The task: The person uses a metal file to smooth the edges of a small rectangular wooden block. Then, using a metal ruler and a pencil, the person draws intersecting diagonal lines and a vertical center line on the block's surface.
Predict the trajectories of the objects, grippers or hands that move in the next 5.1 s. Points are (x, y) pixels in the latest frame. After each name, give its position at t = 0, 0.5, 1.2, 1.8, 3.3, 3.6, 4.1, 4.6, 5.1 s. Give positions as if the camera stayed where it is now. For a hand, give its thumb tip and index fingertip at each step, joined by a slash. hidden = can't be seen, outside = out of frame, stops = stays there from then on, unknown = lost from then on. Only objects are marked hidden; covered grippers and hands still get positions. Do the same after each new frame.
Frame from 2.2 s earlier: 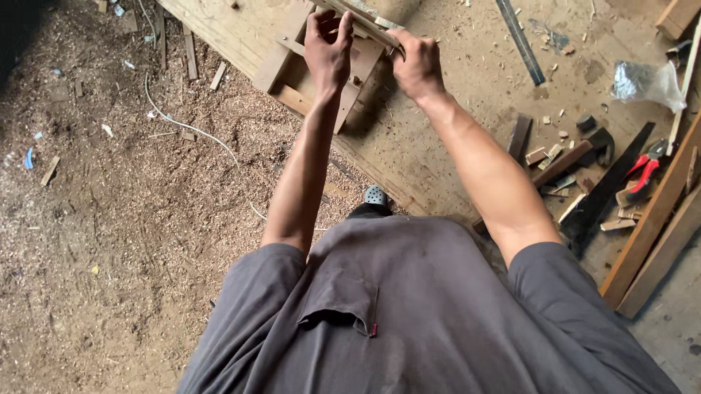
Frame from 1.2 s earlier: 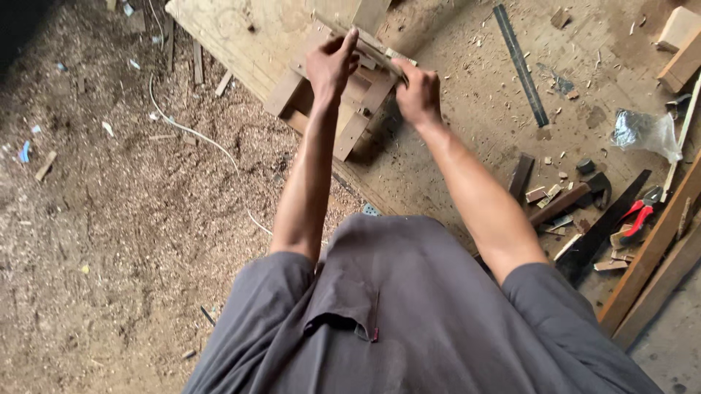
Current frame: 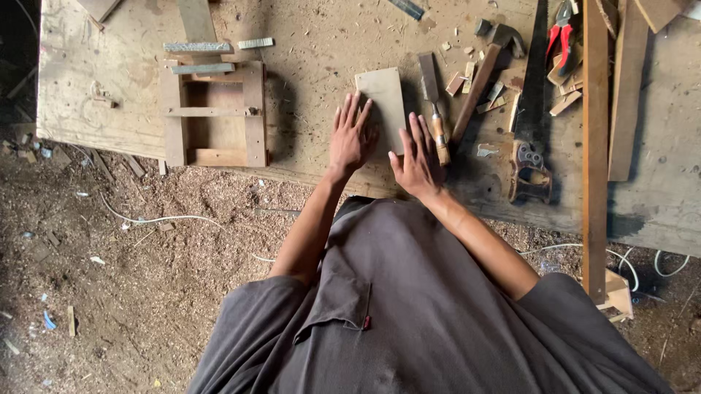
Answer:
small rectangular wooden block: (382, 109) (374, 101) (374, 105) (415, 102) stops
left hand: (376, 129)/(368, 97) (376, 131)/(358, 98) (383, 147)/(339, 98) (464, 133)/(460, 114) (523, 47)/(513, 51) (551, 59)/(534, 66) (507, 127)/(498, 129) (539, 115)/(527, 112) (499, 120)/(487, 123)
right hand: (391, 151)/(401, 127) (388, 149)/(395, 132) (437, 147)/(442, 140) (498, 146)/(502, 138) (545, 90)/(534, 95) (531, 99)/(522, 104) (512, 149)/(517, 144) (532, 120)/(527, 120) (528, 100)/(529, 94)

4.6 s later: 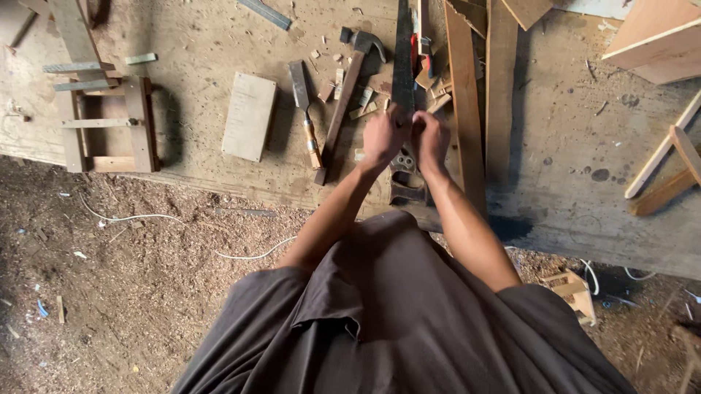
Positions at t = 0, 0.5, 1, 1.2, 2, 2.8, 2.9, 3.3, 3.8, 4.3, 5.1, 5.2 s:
small rectangular wooden block: (250, 117) (250, 117) (250, 117) (250, 117) (238, 130) (288, 129) (288, 130) (282, 130) stops
metal ruler: (261, 10) (261, 10) (261, 10) (261, 10) (261, 10) (261, 10) (261, 10) (261, 10) (261, 10) (270, 6) outside (284, 1)
black pencil with white end: hidden hidden hidden hidden (351, 106) (303, 112) (301, 114) (303, 104) (304, 104) (303, 104) (315, 24) (319, 25)
left hand: (411, 116)/(403, 112) (389, 119)/(381, 123) (376, 125)/(373, 125) (382, 120)/(378, 121) (268, 127)/(249, 115) (289, 132)/(289, 131) (289, 133)/(288, 132) (288, 133)/(287, 134) (286, 132)/(286, 133) (284, 131)/(285, 131) (274, 129)/(280, 132) (274, 129)/(280, 133)
right hand: (417, 118)/(415, 118) (415, 97)/(418, 89) (412, 85)/(420, 88) (415, 82)/(421, 85) (349, 102)/(354, 89) (287, 105)/(286, 96) (286, 106)/(289, 101) (289, 101)/(292, 99) (289, 105)/(291, 101) (287, 105)/(290, 102) (316, 16)/(314, 6) (318, 21)/(317, 9)

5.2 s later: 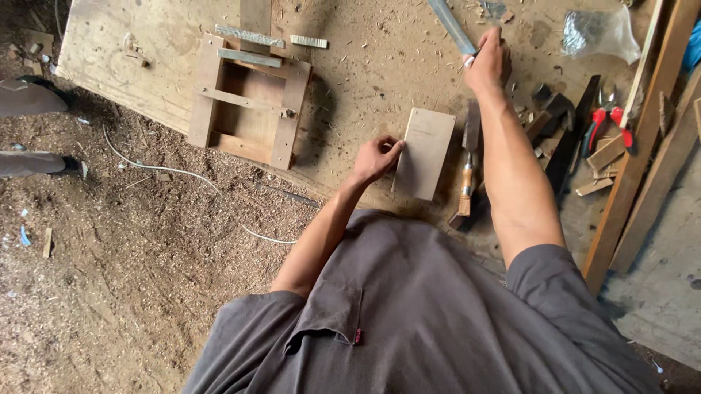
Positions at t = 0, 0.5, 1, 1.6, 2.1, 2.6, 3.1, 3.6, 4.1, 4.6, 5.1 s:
metal ruler: (450, 23) (411, 64) (421, 116) (438, 130) (438, 129) (437, 128) (434, 125) (435, 125) (436, 122) stops
black pencil with white end: (472, 58) (458, 122) (459, 161) (451, 159) (446, 156) (458, 143) (445, 138) (441, 140) (437, 140) (452, 130) (466, 126)
left hand: (402, 143)/(397, 147) (391, 122)/(394, 131) (398, 138)/(399, 138) (405, 145)/(401, 139) (406, 140)/(411, 125) (405, 138)/(409, 123) stops
right hand: (472, 54)/(481, 44) (428, 115)/(432, 121) (454, 145)/(455, 136) (446, 144)/(453, 137) (439, 142)/(445, 132) (440, 138)/(441, 130) (429, 134)/(431, 132) (424, 136)/(427, 133) (424, 136)/(426, 133) (436, 128)/(438, 126) (449, 121)/(449, 119)

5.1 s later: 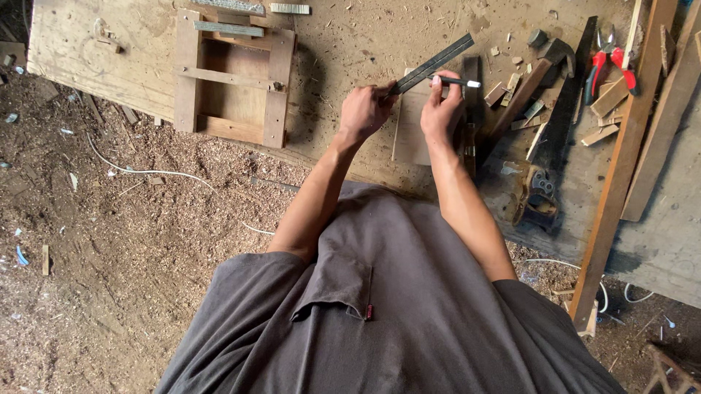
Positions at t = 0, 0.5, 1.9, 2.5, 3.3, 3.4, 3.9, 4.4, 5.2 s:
small rectangular wooden block: (414, 117) (414, 117) (422, 119) (429, 113) (399, 78) (397, 79) (398, 99) (408, 94) (410, 93)
metal ruler: (425, 69) (425, 69) (422, 123) (452, 76) (397, 96) (395, 97) (395, 102) (402, 104) (402, 105)
black pencil with white end: (455, 81) (458, 81) (454, 118) (462, 133) (411, 150) (409, 152) (415, 155) (430, 158) (423, 165)
left hand: (395, 94)/(395, 80) (394, 95)/(394, 80) (413, 134)/(393, 88) (437, 160)/(407, 93) (406, 104)/(387, 43) (403, 113)/(386, 46) (388, 100)/(366, 61) (384, 95)/(382, 98) (400, 125)/(391, 54)
right hand: (437, 78)/(437, 75) (443, 76)/(443, 72) (449, 136)/(454, 110) (450, 129)/(472, 125) (396, 153)/(412, 143) (394, 154)/(411, 143) (403, 158)/(416, 146) (415, 157)/(431, 152) (400, 170)/(423, 159)

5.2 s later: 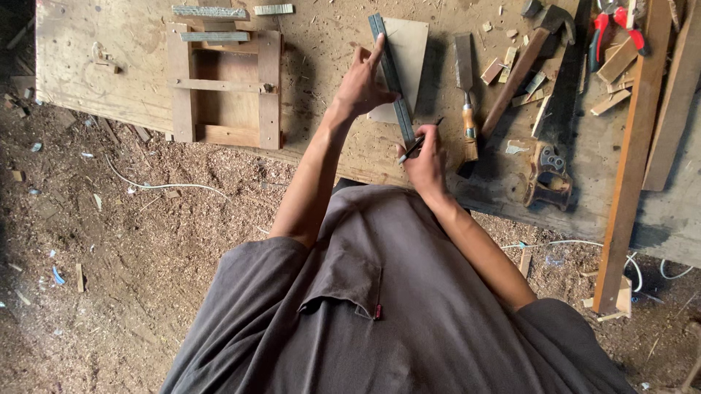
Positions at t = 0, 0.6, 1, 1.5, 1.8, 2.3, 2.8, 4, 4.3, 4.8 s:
small rectangular wooden block: (400, 71) (399, 73) (400, 69) (390, 70) (385, 73) (383, 73) (383, 73) (394, 66) stops
black pencil with white end: (421, 140) (421, 143) (437, 83) (408, 28) (401, 27) (400, 25) (396, 26) (409, 69) (415, 91) (420, 116)
right hand: (398, 148)/(420, 134) (410, 135)/(418, 123) (428, 71)/(431, 65) (391, 27)/(393, 22) (387, 26)/(386, 23) (388, 24)/(388, 22) (386, 25)/(386, 21) (395, 68)/(396, 65) (401, 91)/(403, 86) (406, 115)/(408, 112)

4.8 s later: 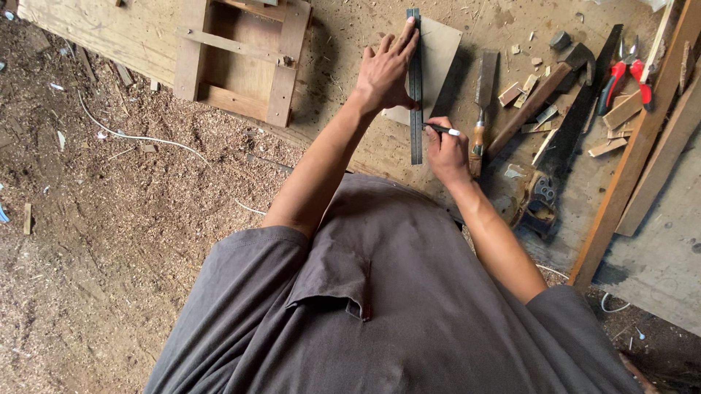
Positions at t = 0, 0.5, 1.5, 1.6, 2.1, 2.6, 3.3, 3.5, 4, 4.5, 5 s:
small rectangular wooden block: (425, 72) (433, 78) (396, 83) (390, 79) (391, 75) (390, 82) (410, 109) (437, 102) (448, 109) (437, 91) (422, 77)
metal ruler: (415, 86) (420, 92) (422, 88) (426, 86) (438, 76) (433, 78) (471, 54) (454, 53) (419, 86) (405, 83) (393, 75)
black pencil with white end: (441, 129) (447, 140) (464, 139) (465, 137) (466, 135) (463, 133) (471, 129) (454, 132) (437, 138) (452, 104) (444, 84)
left hand: (413, 115)/(413, 29) (423, 87)/(402, 35) (374, 104)/(387, 57) (370, 97)/(394, 45) (388, 111)/(386, 39) (398, 62)/(418, 32) (392, 106)/(360, 81) (413, 121)/(391, 82) (421, 110)/(399, 61) (408, 108)/(386, 60) (401, 95)/(394, 105)
right hand: (428, 125)/(431, 122) (442, 133)/(445, 127) (443, 131)/(462, 133) (443, 130)/(460, 133) (451, 124)/(465, 129) (448, 121)/(467, 125) (470, 114)/(479, 119) (451, 121)/(460, 122) (424, 135)/(434, 133) (417, 126)/(462, 74) (413, 111)/(449, 54)

